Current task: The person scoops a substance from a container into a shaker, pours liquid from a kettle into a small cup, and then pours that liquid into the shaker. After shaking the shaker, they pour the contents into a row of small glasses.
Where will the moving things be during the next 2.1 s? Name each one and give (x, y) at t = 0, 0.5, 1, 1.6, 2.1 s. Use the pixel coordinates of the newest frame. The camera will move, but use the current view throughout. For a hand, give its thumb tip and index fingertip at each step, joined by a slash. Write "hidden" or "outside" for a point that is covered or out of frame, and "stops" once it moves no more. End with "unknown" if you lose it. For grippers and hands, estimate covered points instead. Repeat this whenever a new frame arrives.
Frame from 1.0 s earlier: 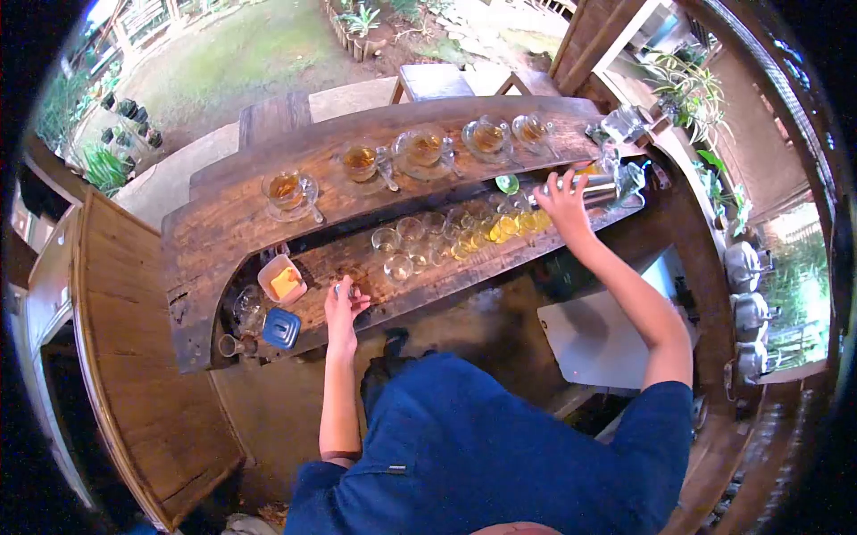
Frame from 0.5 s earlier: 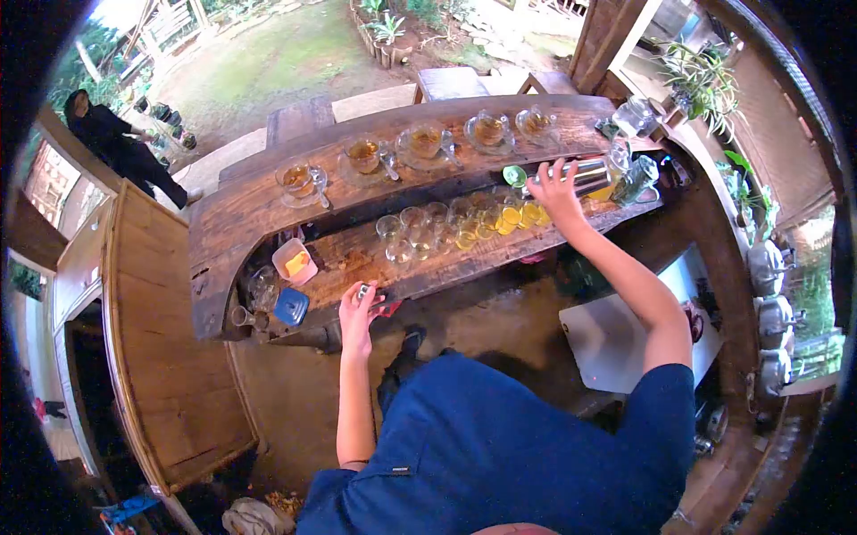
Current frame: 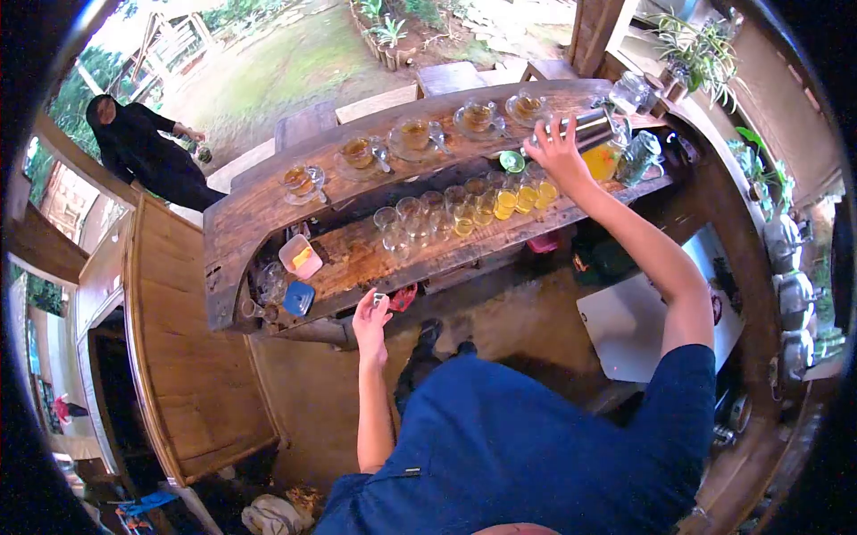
steel cocktail shaker: (577, 134) (561, 154) (562, 159) (531, 252) (383, 270)
small steel shaker cap: (379, 300) (388, 306) (406, 308) (376, 324) (327, 284)
left hand: (385, 299)/(375, 289) (398, 307)/(386, 297) (410, 308)/(400, 301) (392, 322)/(375, 311) (336, 287)/(322, 275)
right hand: (543, 153)/(533, 138) (533, 175)/(523, 162) (536, 175)/(526, 162) (529, 234)/(526, 217) (367, 289)/(390, 248)

